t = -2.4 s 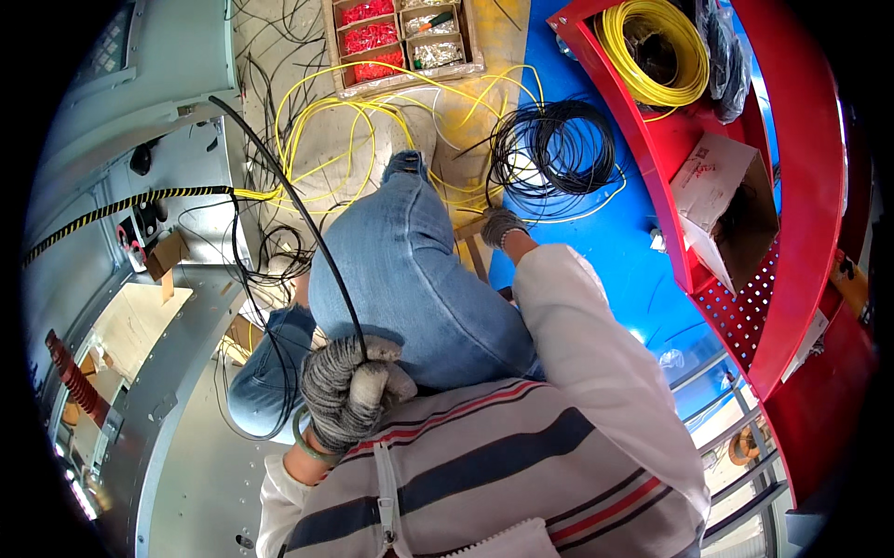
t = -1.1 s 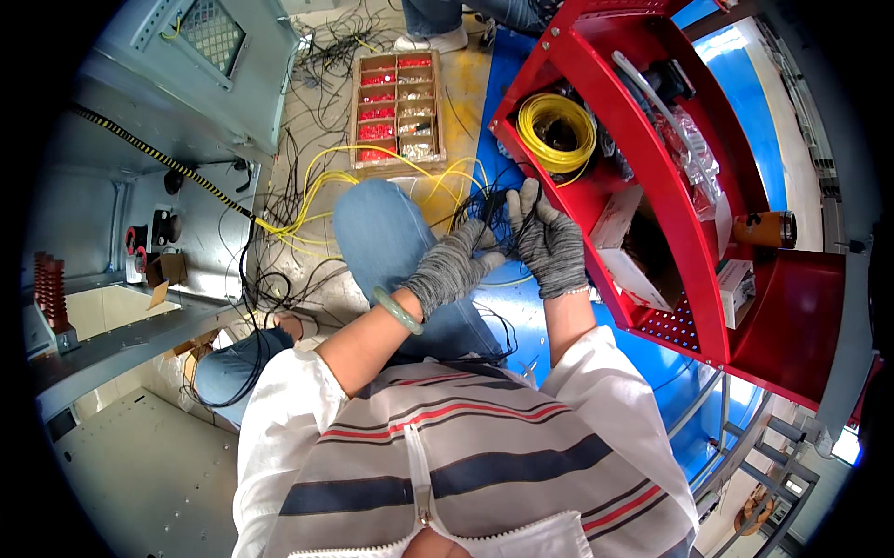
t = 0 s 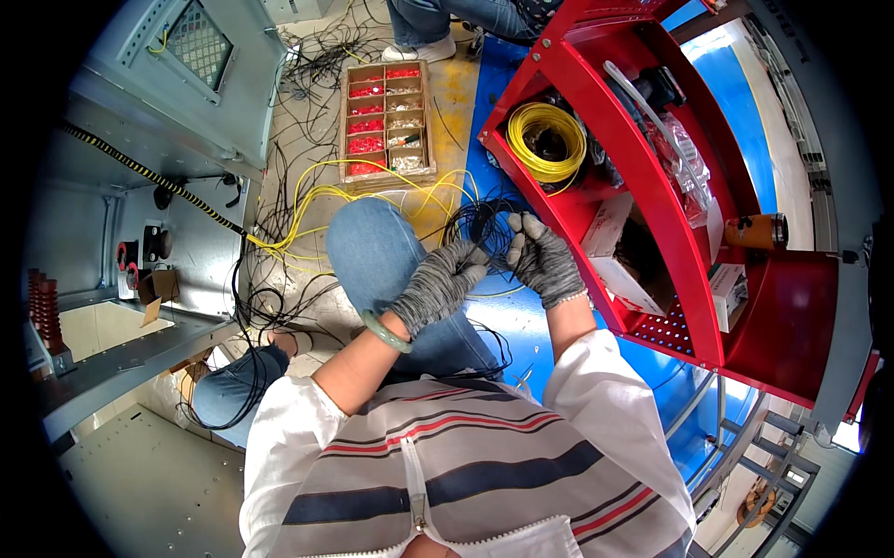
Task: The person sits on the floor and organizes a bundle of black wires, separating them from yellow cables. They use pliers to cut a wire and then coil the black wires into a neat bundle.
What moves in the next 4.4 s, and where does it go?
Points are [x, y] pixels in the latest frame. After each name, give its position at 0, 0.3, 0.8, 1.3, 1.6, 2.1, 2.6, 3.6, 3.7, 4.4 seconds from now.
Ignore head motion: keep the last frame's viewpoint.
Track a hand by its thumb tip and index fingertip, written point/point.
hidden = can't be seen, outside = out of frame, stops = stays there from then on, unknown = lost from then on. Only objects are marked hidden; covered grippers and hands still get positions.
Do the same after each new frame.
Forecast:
long black wire strands: [496, 265] [495, 262] [465, 250] [488, 260] [485, 258] [488, 273] [494, 253] [435, 229] [437, 226] [447, 236]
left hand: [481, 273]/[482, 264] [482, 271]/[480, 264] [480, 265]/[468, 242] [483, 269]/[483, 261] [483, 273]/[482, 262] [474, 284]/[476, 283] [490, 252]/[491, 238] [447, 217]/[464, 238] [450, 221]/[465, 242] [469, 243]/[473, 271]
right hand: [531, 219]/[520, 217] [528, 218]/[517, 220] [522, 215]/[518, 216] [548, 211]/[537, 211] [514, 213]/[511, 213] [556, 200]/[546, 205] [517, 242]/[508, 254] [585, 321]/[583, 321] [572, 323]/[573, 323] [466, 217]/[465, 215]

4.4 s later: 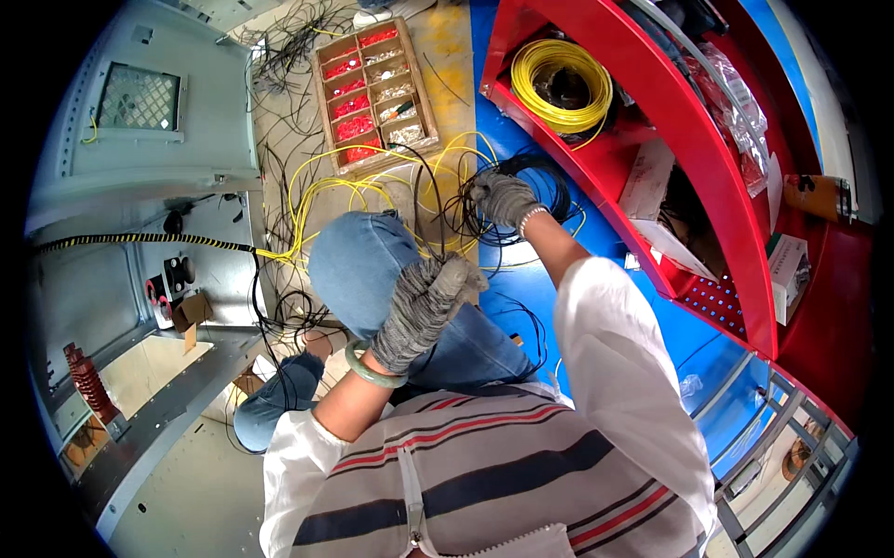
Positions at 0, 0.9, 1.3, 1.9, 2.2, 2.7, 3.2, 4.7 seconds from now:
long black wire strands: [437, 254] [487, 291] [452, 235] [405, 245] [379, 252] [376, 248] [463, 289] [301, 258]
coil of black wire: [521, 195] [512, 201] [509, 209] [509, 209] [514, 199] [515, 198] [515, 196] [514, 219]
left hand: [463, 264]/[478, 289] [503, 305]/[509, 292] [477, 260]/[484, 242] [408, 245]/[434, 238] [385, 264]/[414, 261] [386, 267]/[414, 265] [462, 316]/[471, 293] [276, 230]/[307, 197]
right hand: [479, 192]/[478, 187] [536, 207]/[543, 205] [556, 202]/[554, 195] [494, 296]/[487, 297] [519, 216]/[514, 212] [504, 194]/[505, 192] [544, 163]/[544, 167] [713, 210]/[701, 235]

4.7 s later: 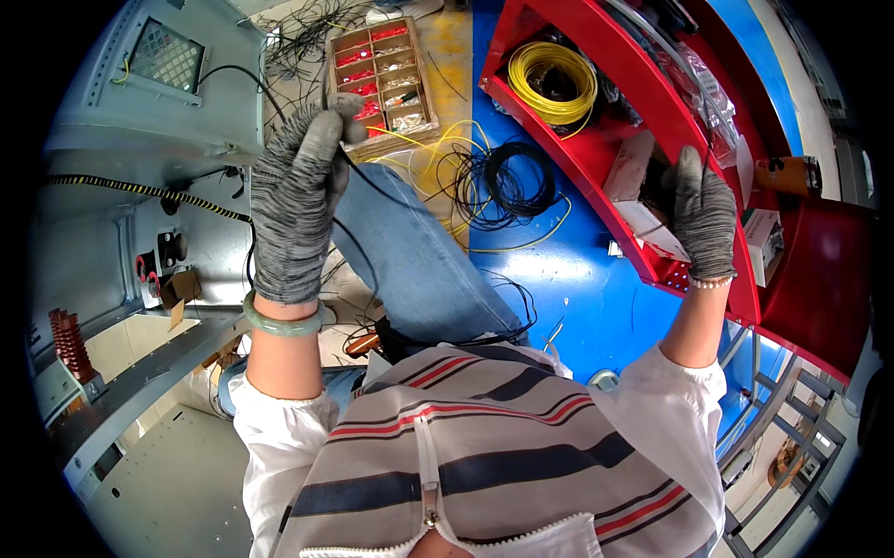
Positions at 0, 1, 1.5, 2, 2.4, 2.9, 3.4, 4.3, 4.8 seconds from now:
long black wire strands: [339, 153] [258, 284] [358, 302] [304, 288] [326, 295] [282, 287] [210, 274] [197, 339] [170, 338]
left hand: [329, 119]/[352, 109] [215, 260]/[252, 234] [401, 326]/[402, 309] [340, 309]/[326, 278] [345, 327]/[370, 323] [299, 305]/[333, 303] [223, 312]/[243, 290] [183, 482]/[180, 475] [180, 438]/[172, 432]
right hand: [679, 154]/[673, 183] [369, 282]/[356, 293] [278, 269]/[286, 256] [250, 290]/[269, 273] [225, 215]/[311, 240] [260, 239]/[261, 236] [211, 216]/[213, 212] outside [146, 377]/[130, 354]

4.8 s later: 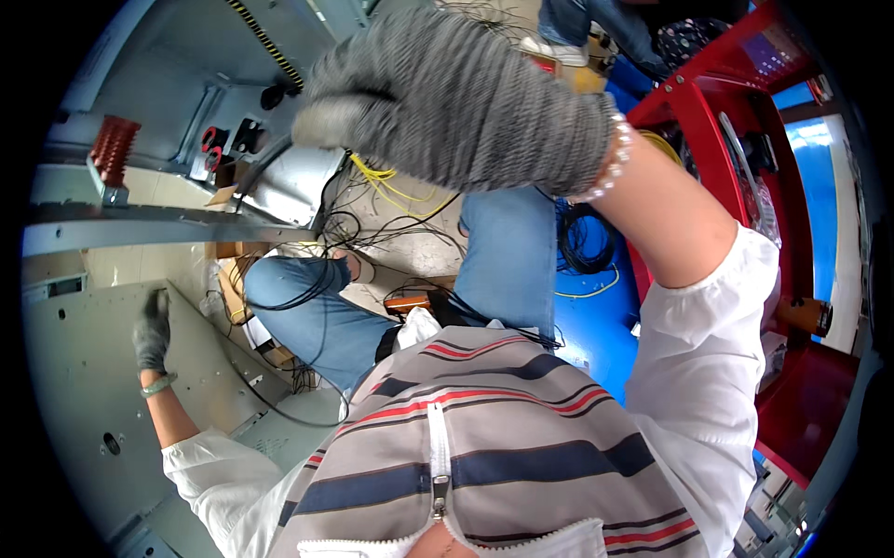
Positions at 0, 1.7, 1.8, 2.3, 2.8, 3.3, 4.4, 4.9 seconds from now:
long black wire strands: [244, 188] [439, 202] [440, 202] [493, 211] [539, 250] [509, 201] [447, 176] [425, 150]
left hand: [164, 303]/[159, 293] [421, 231]/[423, 196] [425, 221]/[426, 195] [453, 233]/[459, 233] [503, 275]/[505, 258] [447, 214]/[456, 213] [350, 162]/[358, 164] [311, 141]/[322, 135]
right hand: [332, 141]/[314, 118] [455, 197]/[451, 183] [459, 191]/[455, 176] [523, 215]/[508, 222] [601, 180]/[594, 190] [569, 231]/[580, 207] [669, 246]/[667, 252] [664, 310]/[669, 310]

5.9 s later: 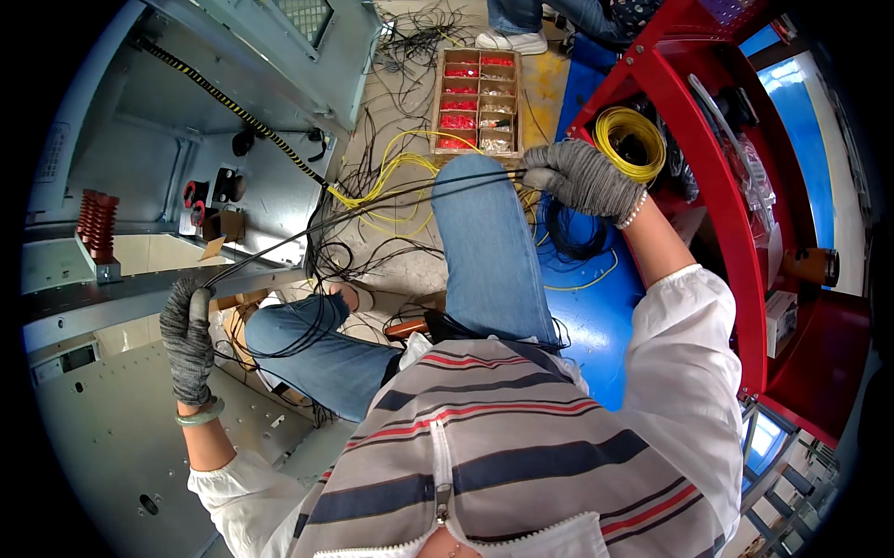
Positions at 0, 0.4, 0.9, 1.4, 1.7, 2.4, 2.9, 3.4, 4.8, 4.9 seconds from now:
long black wire strands: [363, 206] [398, 221] [338, 221] [306, 268] [385, 251] [435, 285] [517, 261] [502, 259] [426, 264] [425, 269]
left hand: [201, 293]/[207, 284] [199, 302]/[205, 287] [199, 290]/[204, 277] [198, 308]/[205, 297] [178, 337]/[182, 336] [349, 296]/[351, 266] [482, 280]/[489, 276] [452, 285]/[460, 275] [190, 325]/[194, 324] [181, 335]/[184, 337]
right hand: [527, 181]/[525, 177] [605, 195]/[607, 191] [646, 281]/[652, 246] [404, 266]/[403, 247] [576, 203]/[575, 209] [502, 279]/[490, 264] [577, 250]/[581, 228] [594, 229]/[597, 227] [598, 241]/[592, 241] [593, 241]/[592, 242]

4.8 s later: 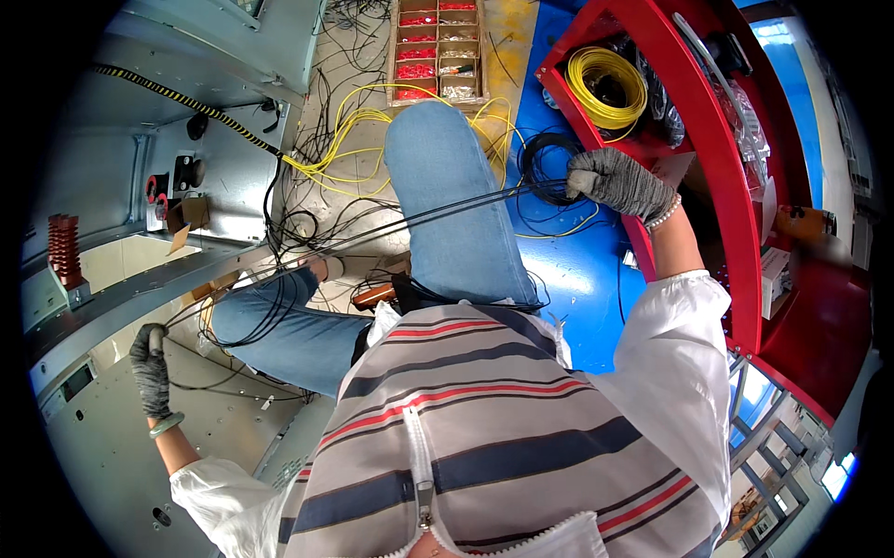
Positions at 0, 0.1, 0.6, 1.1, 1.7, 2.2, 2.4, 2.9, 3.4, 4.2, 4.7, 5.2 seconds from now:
long black wire strands: [377, 230] [378, 235] [446, 234] [522, 235] [438, 249] [363, 281] [334, 233] [426, 241] [452, 261] [492, 240] [463, 240] [470, 238]
left hand: [159, 329]/[163, 326] [154, 340]/[157, 341] [332, 249]/[336, 213] [482, 262]/[486, 252] [225, 318]/[235, 307] [274, 314]/[284, 298] [185, 296]/[190, 278] [210, 357]/[210, 342] [449, 285]/[453, 266] [393, 281]/[407, 272] [418, 267]/[432, 259] [409, 279]/[418, 271]
right hand: [573, 191]/[566, 191] [567, 191]/[566, 191] [499, 222]/[498, 211] [553, 221]/[543, 211] [622, 195]/[621, 183] [448, 246]/[420, 218] [468, 231]/[446, 228] [510, 229]/[501, 223] [479, 268]/[465, 255] [654, 215]/[655, 204] [513, 227]/[499, 206] [557, 196]/[554, 175]

